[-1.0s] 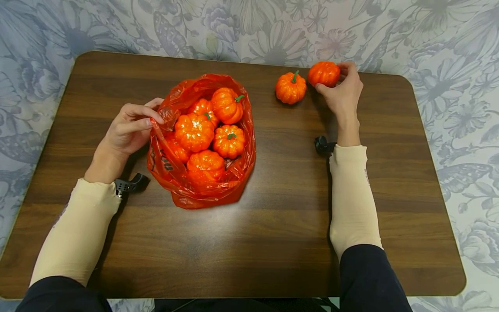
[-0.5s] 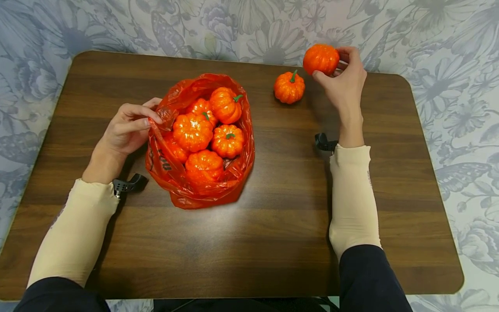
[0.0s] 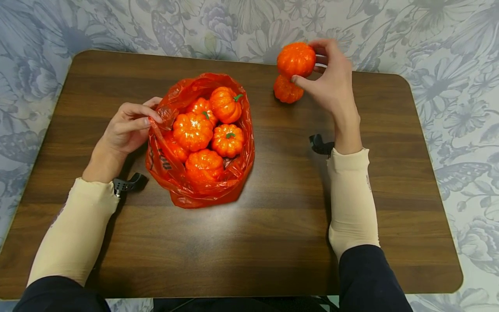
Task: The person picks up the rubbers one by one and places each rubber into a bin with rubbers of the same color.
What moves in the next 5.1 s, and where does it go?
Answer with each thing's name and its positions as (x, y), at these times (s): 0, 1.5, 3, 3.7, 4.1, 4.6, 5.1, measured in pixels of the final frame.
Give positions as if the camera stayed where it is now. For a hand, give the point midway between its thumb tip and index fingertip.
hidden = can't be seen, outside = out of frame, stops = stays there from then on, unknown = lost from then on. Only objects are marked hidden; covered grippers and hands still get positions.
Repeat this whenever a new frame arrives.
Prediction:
small orange toy pumpkin: (296, 60) (219, 148) (216, 151) stops
right hand: (302, 58) (224, 146) (224, 150) (223, 150) (226, 147) (245, 111) (277, 75)

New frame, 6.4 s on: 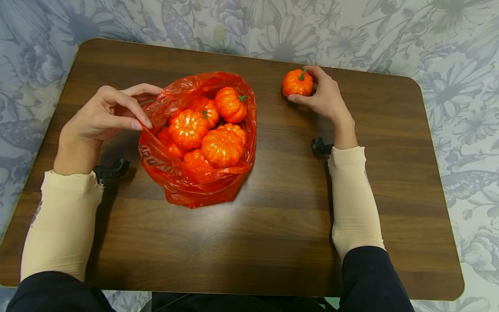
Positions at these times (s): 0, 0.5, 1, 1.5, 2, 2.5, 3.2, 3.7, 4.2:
small orange toy pumpkin with green stem: (298, 84) (299, 84) (297, 79) (284, 76) (266, 81) (248, 87) (227, 95) (217, 102) (213, 102)
left hand: (141, 125) (140, 123) (142, 121) (143, 119) (142, 115) (141, 114) (143, 111) stops
right hand: (297, 80) (296, 81) (294, 76) (283, 74) (267, 80) (246, 86) (228, 94) (223, 99) (221, 101)

